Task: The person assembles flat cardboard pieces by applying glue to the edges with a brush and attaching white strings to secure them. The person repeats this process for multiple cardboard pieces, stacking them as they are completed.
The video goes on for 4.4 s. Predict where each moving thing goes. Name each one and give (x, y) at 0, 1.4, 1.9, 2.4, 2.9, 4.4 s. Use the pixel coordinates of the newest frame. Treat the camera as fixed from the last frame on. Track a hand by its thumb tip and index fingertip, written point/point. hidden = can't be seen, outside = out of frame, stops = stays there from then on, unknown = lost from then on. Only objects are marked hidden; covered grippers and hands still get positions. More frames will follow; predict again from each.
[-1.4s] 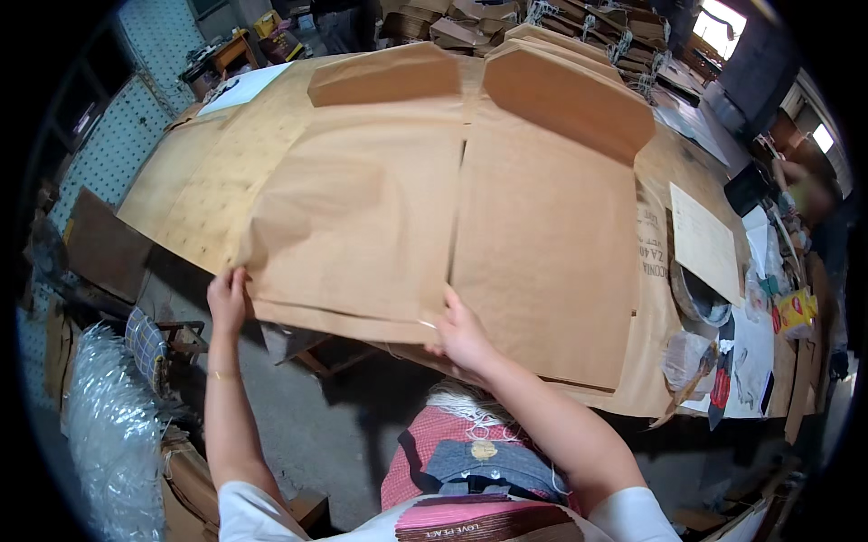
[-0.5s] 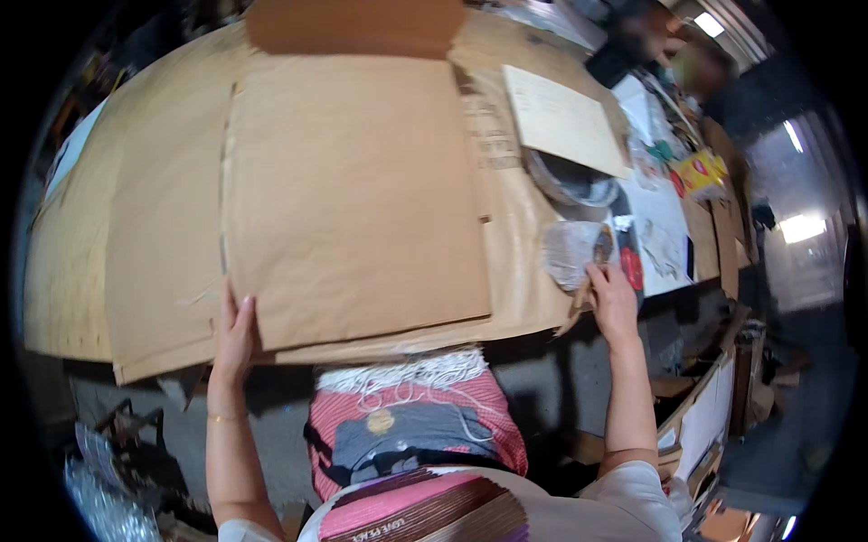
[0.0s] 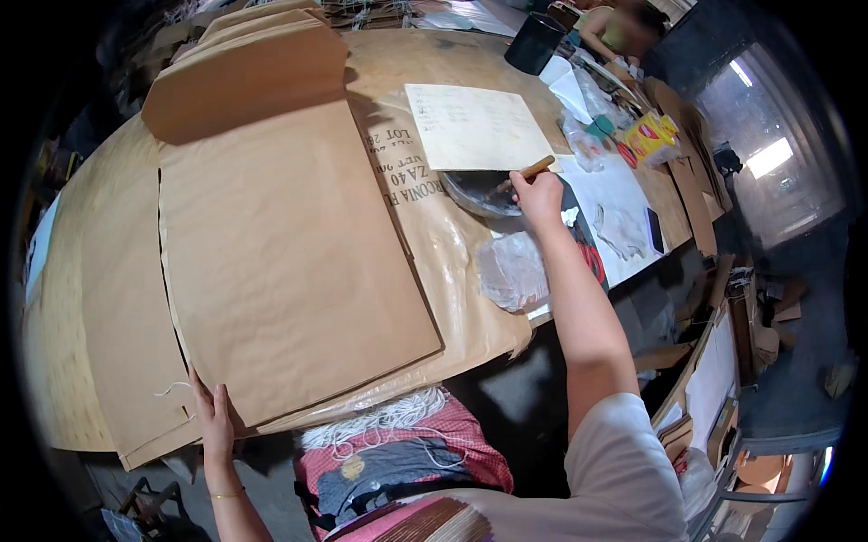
brown paper bag: (285, 251) (285, 251) (285, 251) (285, 251) (285, 251) (286, 279)
wooden-handled glue brush: (526, 173) (250, 434) (391, 343) (537, 272) (526, 299) (526, 299)
white string: hidden hidden hidden (312, 473) (320, 533) (325, 362)
left hand: (217, 388)/(193, 363) (277, 444)/(268, 437) (273, 450)/(266, 443) (297, 482)/(298, 480) outside (229, 403)/(225, 398)
right hand: (512, 174)/(519, 184) (275, 421)/(269, 410) (400, 329)/(411, 330) (549, 277)/(535, 258) (396, 499)/(393, 502) (425, 333)/(435, 321)

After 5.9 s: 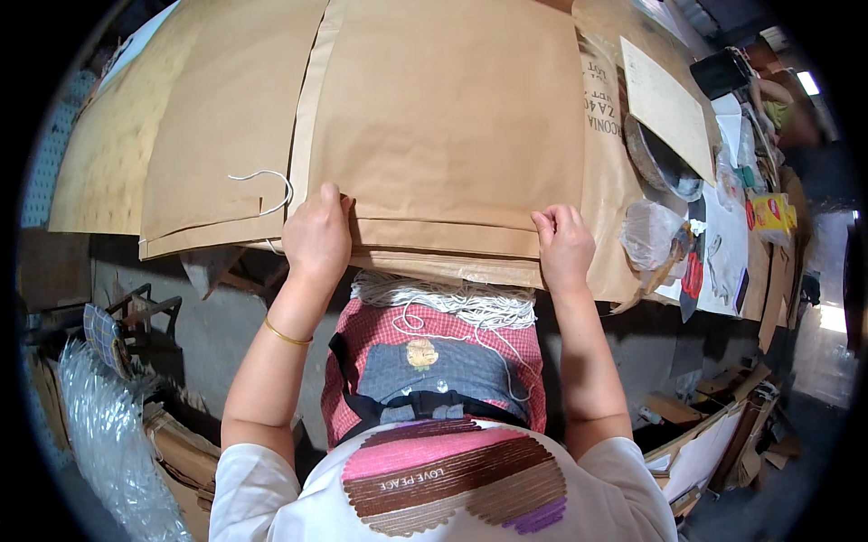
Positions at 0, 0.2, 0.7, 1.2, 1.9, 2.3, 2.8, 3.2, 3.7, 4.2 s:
brown paper bag: (448, 115) (450, 111) (461, 108) (379, 97) (212, 130) (227, 133) stops
wooden-handled glue brush: (665, 268) (665, 268) (665, 268) (665, 268) (665, 268) (669, 259) (565, 281) (408, 227) (545, 240) (554, 248)
white string: (275, 248) (318, 236) (559, 227) (510, 234) (275, 250) (265, 230) stops
white string: hidden hidden hidden hidden hidden (413, 319) (411, 330) (372, 259) (366, 261) (365, 261)
left hand: (344, 205)/(333, 200) (430, 260)/(425, 199) (325, 212)/(310, 173) (255, 235)/(260, 243) (234, 234)/(214, 221) (387, 330)/(391, 320) (378, 343)/(389, 326) (362, 275)/(354, 262) (356, 278)/(348, 271) (353, 273)/(343, 277)
right hand: (538, 216)/(550, 217) (474, 226)/(494, 188) (550, 233)/(577, 211) (523, 241)/(525, 220) (430, 343)/(423, 331) (667, 279)/(667, 250) (584, 269)/(570, 265) (404, 220)/(411, 220) (513, 223)/(524, 233) (537, 237)/(539, 242)

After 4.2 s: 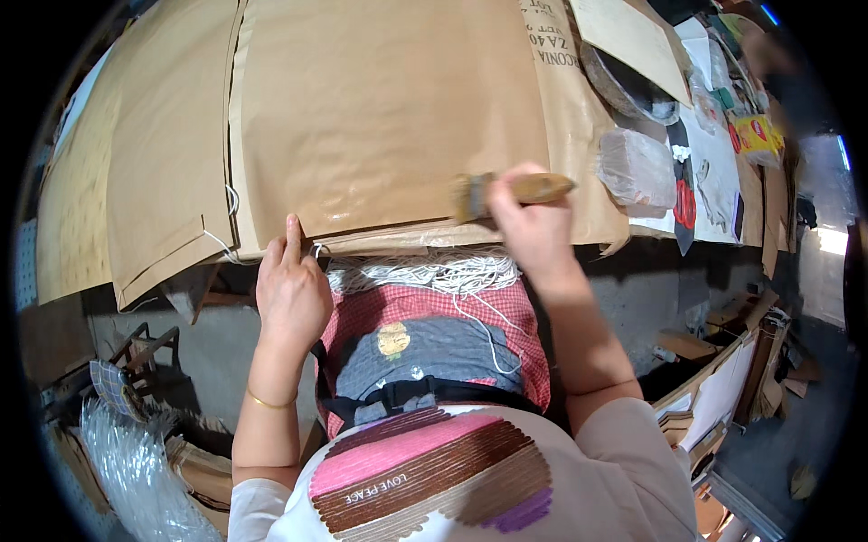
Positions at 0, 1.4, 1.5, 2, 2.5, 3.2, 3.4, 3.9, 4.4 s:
brown paper bag: (393, 102) (393, 102) (393, 102) (393, 102) (385, 97) (372, 93) (372, 99) (374, 82) (383, 82)
wooden-handled glue brush: (513, 192) (650, 176) stops
white string: (320, 251) (393, 308) (394, 236) (396, 195) (406, 197) (336, 209) (544, 250) (548, 203) (559, 201)
left hand: (310, 266)/(302, 273) (103, 346)/(118, 346) (113, 275)/(130, 269) (217, 206)/(225, 201) (285, 236)/(289, 214) (297, 224)/(289, 218) (293, 220)/(285, 222) (338, 238)/(322, 194) unknown
right hand: (492, 184)/(497, 190) (583, 274)/(570, 263) (582, 221)/(573, 210) (544, 187)/(546, 189) (521, 206)/(540, 194) (499, 181)/(504, 182) (496, 178)/(509, 182) (445, 196)/(444, 163) (478, 247)/(511, 184)

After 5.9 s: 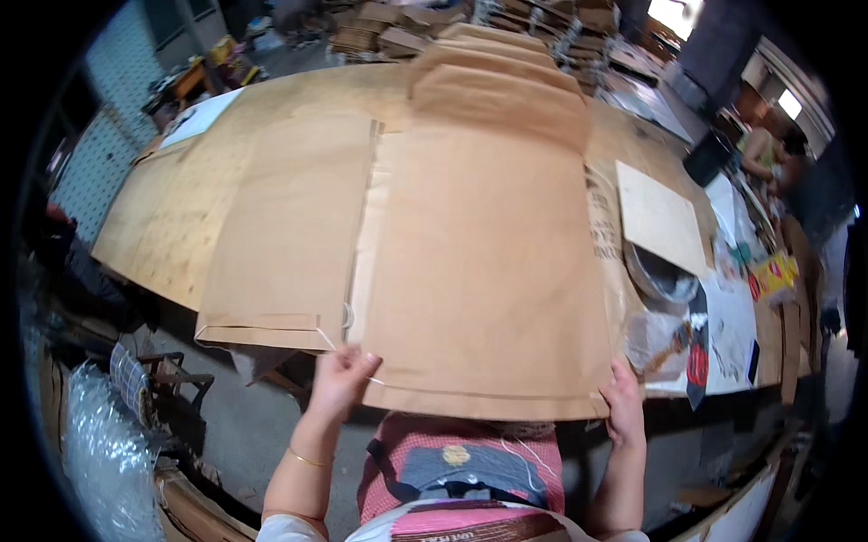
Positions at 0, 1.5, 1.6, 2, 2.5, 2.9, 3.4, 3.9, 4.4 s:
brown paper bag: (481, 257) (298, 245) stops
wooden-handled glue brush: (665, 352) (705, 312) (704, 301) (694, 271) (690, 276) (467, 369) (452, 359) (564, 351) (662, 354)
white string: (376, 382) (332, 342) stops
left hand: (373, 352)/(372, 348) (435, 373)/(436, 361) (433, 372)/(434, 360) (435, 420)/(433, 412) (427, 439)/(432, 432) (401, 431)/(400, 424) (402, 398)/(398, 386) (400, 396)/(396, 386) (429, 456)/(423, 459)
right hand: (599, 381)/(599, 355) (701, 313)/(706, 313) (700, 300)/(703, 301) (694, 260)/(692, 275) (695, 270)/(698, 272) (466, 376)/(465, 358) (454, 363)/(456, 354) (560, 345)/(567, 342) (647, 380)/(648, 358)

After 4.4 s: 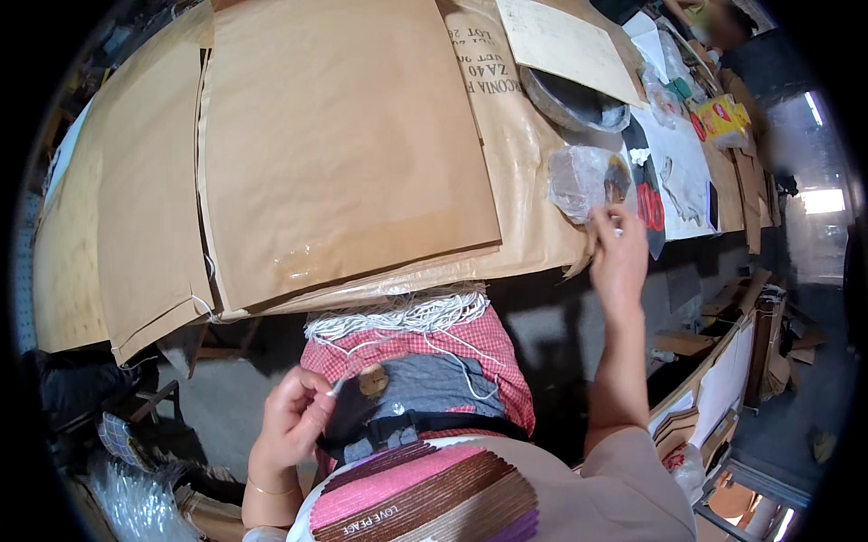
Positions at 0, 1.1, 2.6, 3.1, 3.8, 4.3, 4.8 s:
brown paper bag: (339, 149) (339, 149) (337, 145) (341, 130) (331, 120) (182, 168) (147, 213)
wooden-handled glue brush: (606, 201) (604, 220) stops
white string: (346, 369) (353, 247) (210, 305) (220, 295) (241, 286) (297, 270) (222, 302)
left hand: (331, 399)/(328, 403) (224, 284)/(223, 288) (265, 259)/(256, 259) unknown
right hand: (593, 237)/(589, 208) (486, 220)/(492, 216) (462, 209)/(469, 189) (451, 239)/(489, 188) (513, 225)/(513, 199) (317, 241)/(309, 220) (258, 340)/(247, 302)

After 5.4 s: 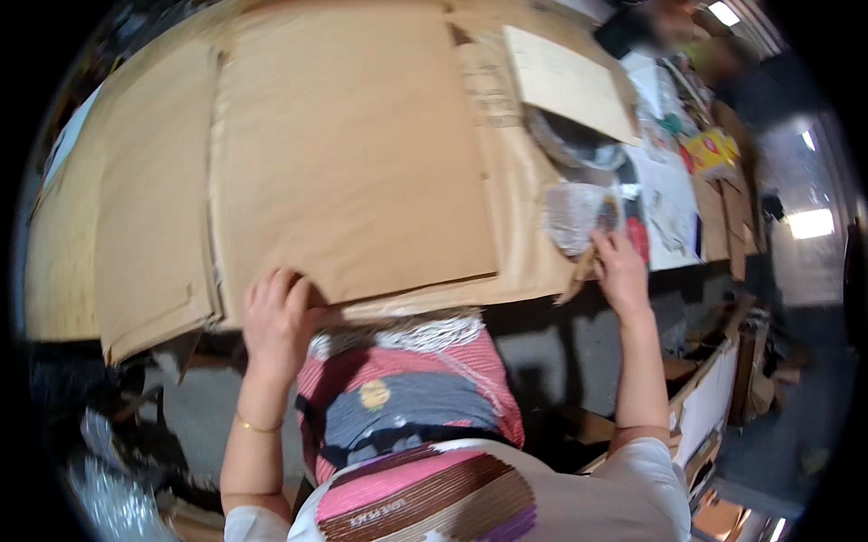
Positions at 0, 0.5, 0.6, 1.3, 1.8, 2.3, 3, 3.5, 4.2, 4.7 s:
wooden-handled glue brush: (594, 247) (608, 135) (618, 138) (429, 290) (327, 295) (479, 244) (606, 239) stops
white string: hidden hidden hidden hidden hidden hidden (393, 394) (382, 308) (383, 265) (360, 273)
left hand: (310, 313)/(305, 280) (356, 365)/(352, 347) (351, 360)/(346, 342) (299, 374)/(297, 363) (293, 344)/(287, 341) (286, 348)/(282, 344) (376, 412)/(375, 407) (235, 341)/(234, 333) (265, 292)/(262, 287) (285, 323)/(283, 290)
right hand: (603, 259)/(599, 233) (600, 130)/(601, 145) (610, 129)/(608, 144) (426, 290)/(421, 261) (313, 305)/(308, 290) (461, 246)/(472, 248) (454, 371)/(439, 325) (532, 288)/(522, 276) (478, 263)/(496, 253) (460, 255)/(460, 251)

